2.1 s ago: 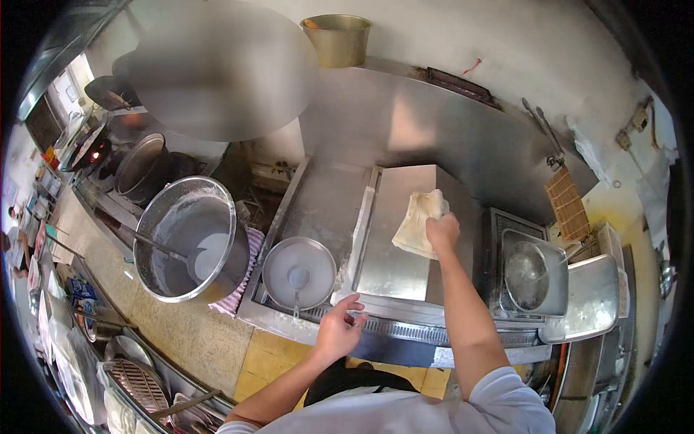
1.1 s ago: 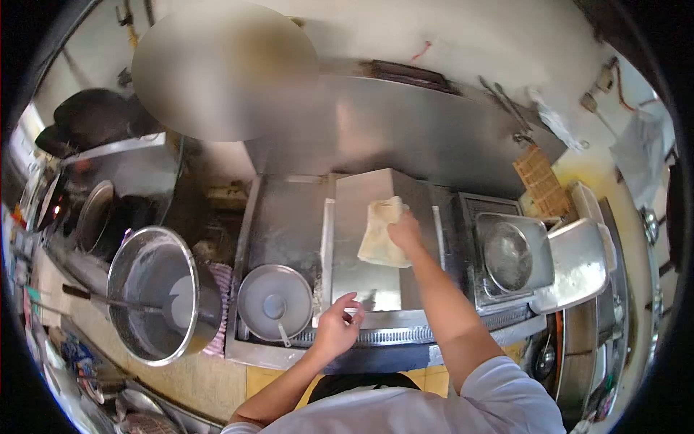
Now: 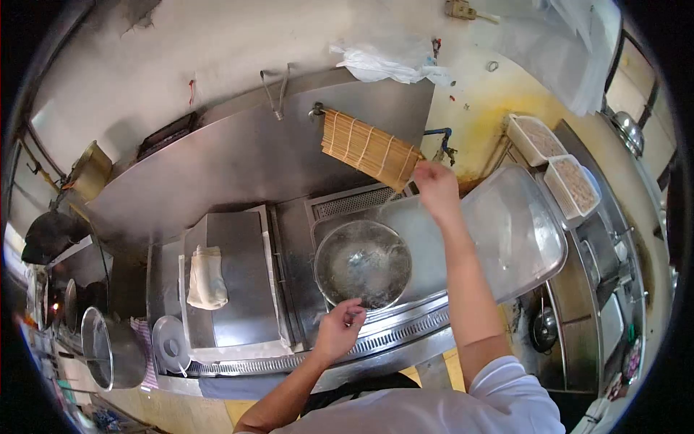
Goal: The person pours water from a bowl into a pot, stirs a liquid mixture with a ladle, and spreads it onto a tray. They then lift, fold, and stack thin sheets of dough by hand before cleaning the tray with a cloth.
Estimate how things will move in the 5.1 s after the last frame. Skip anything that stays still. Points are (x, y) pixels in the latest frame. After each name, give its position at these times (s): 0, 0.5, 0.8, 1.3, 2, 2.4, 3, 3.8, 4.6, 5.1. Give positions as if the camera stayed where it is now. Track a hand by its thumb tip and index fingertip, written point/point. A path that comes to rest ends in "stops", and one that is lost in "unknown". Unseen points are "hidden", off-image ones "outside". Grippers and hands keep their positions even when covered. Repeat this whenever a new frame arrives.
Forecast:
stainless steel mixing bowl: (362, 265) (361, 268) (359, 269) (361, 270) (246, 385) outside outside (80, 376) (67, 316) (71, 306)
swivel faucet spout draped with a bamboo mat: (371, 150) (375, 132) stops
left hand: (364, 316)/(357, 302) (325, 292)/(314, 285) (323, 284)/(317, 290) (316, 282)/(314, 294) (196, 418)/(207, 425) outside unknown
right hand: (419, 173)/(420, 166) (420, 197)/(418, 198) (401, 257)/(405, 256) (406, 260)/(406, 259) (267, 382)/(268, 383) (170, 429)/(168, 427) (119, 426)/(119, 426) (73, 373)/(74, 375) (60, 322)/(59, 327) (60, 309)/(59, 313)

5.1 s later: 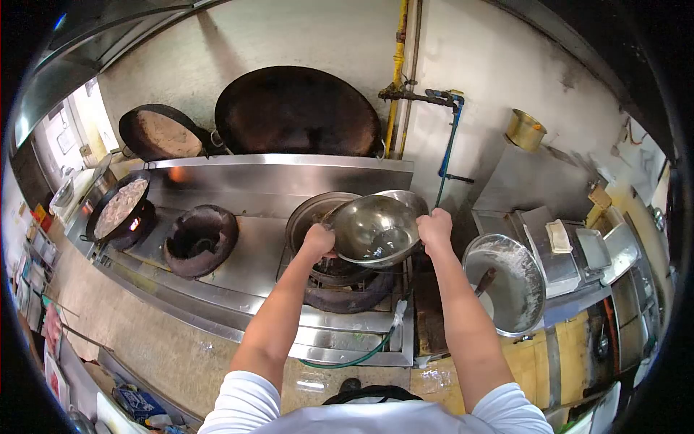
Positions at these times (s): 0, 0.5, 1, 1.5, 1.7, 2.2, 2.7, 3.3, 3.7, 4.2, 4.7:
stainless steel mixing bowl: (377, 229) (378, 224) (362, 191) (353, 182) (447, 209) (587, 343) (608, 348) (620, 265) (628, 191) (606, 164) (602, 165)
left hand: (335, 231)/(337, 236) (348, 233)/(347, 244) (356, 218)/(362, 221) (336, 212)/(333, 200) (342, 230)/(342, 204) (506, 364)/(509, 353) (562, 358)/(565, 349) (584, 284)/(586, 277) (591, 274)/(589, 272) (599, 273)/(596, 272) (602, 274)/(600, 274)
right hand: (422, 219)/(430, 223) (413, 205)/(417, 206) (366, 209)/(370, 204) (390, 229)/(398, 234) (478, 240)/(493, 247) (598, 355)/(605, 360) (611, 367)/(611, 377) (630, 278)/(631, 284) (634, 204)/(635, 205) (612, 170)/(611, 172) (611, 173)/(609, 176)

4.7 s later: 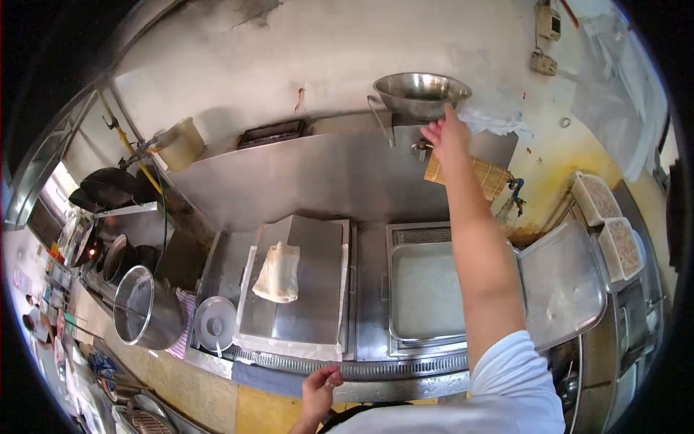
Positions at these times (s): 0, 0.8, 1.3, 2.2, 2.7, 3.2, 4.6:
thin white cloth sheet: outside outside outside outside outside outside (457, 293)
left hand: (337, 375)/(337, 369) (355, 387)/(356, 382) outside unknown
right hand: (444, 107)/(442, 115) (362, 376)/(363, 375) outside outside outside outside (540, 294)/(540, 285)

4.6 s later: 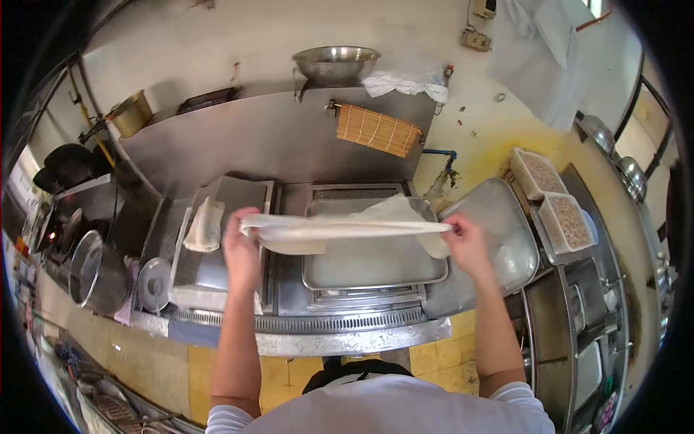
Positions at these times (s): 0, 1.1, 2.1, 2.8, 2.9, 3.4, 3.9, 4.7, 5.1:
thin white cloth sheet: (349, 229) (377, 227) (379, 219) (392, 222) (405, 209) (373, 252) (376, 229) (380, 225) (394, 232)
left hand: (249, 218)/(253, 210) (340, 274)/(338, 269) (319, 206)/(329, 193) (353, 233)/(364, 222) (366, 229)/(380, 220) (342, 277)/(337, 279) (313, 214)/(321, 199) (341, 226)/(352, 212) (360, 234)/(371, 222)
right hand: (443, 235)/(443, 226) (392, 271)/(386, 260) (395, 249)/(390, 244) (394, 237)/(389, 229) (372, 243)/(365, 236) (406, 267)/(406, 265) (414, 249)/(409, 246) (376, 251)/(369, 246) (378, 242)/(372, 234)

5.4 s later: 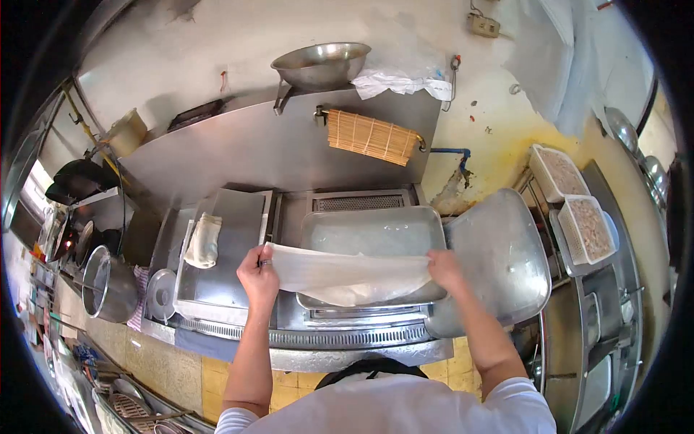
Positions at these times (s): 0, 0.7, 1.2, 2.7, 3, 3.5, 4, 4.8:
thin white cloth sheet: (349, 275) (372, 280) (359, 284) (348, 273) (359, 282) (361, 264) (361, 269) (368, 279)
left hand: (267, 247)/(268, 249) (395, 236)/(394, 226) (321, 276)/(316, 275) (296, 232)/(297, 229) (319, 265)/(309, 254) (359, 215)/(369, 205) (353, 225)/(363, 217) (361, 242)/(364, 236)
right hand: (432, 262)/(427, 259) (393, 230)/(387, 223) (409, 279)/(408, 274) (401, 275)/(398, 272) (406, 263)/(406, 266) (375, 249)/(367, 248) (363, 245)/(353, 235) (369, 251)/(363, 250)

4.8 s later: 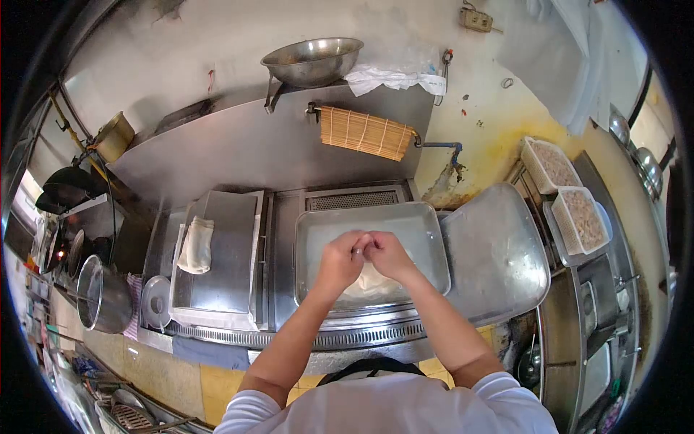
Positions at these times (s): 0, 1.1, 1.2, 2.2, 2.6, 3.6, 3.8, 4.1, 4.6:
thin white cloth sheet: (369, 279) (354, 271) (346, 265) (351, 273) (349, 272) (399, 264) (395, 261) (377, 269) (389, 274)
left hand: (361, 242)/(363, 236) (321, 250)/(331, 234) (286, 237)/(292, 219) (289, 249)/(295, 233) (290, 257)/(295, 243) (370, 297)/(367, 296) (336, 277)/(335, 273) (322, 258)/(321, 242) (372, 276)/(372, 276)
right hand: (368, 250)/(362, 250) (375, 274)/(369, 266) (396, 273)/(393, 266) (414, 268)/(409, 261) (400, 270)/(397, 265) (429, 224)/(424, 229) (451, 209)/(445, 216) (425, 221)/(419, 220) (397, 243)/(396, 245)

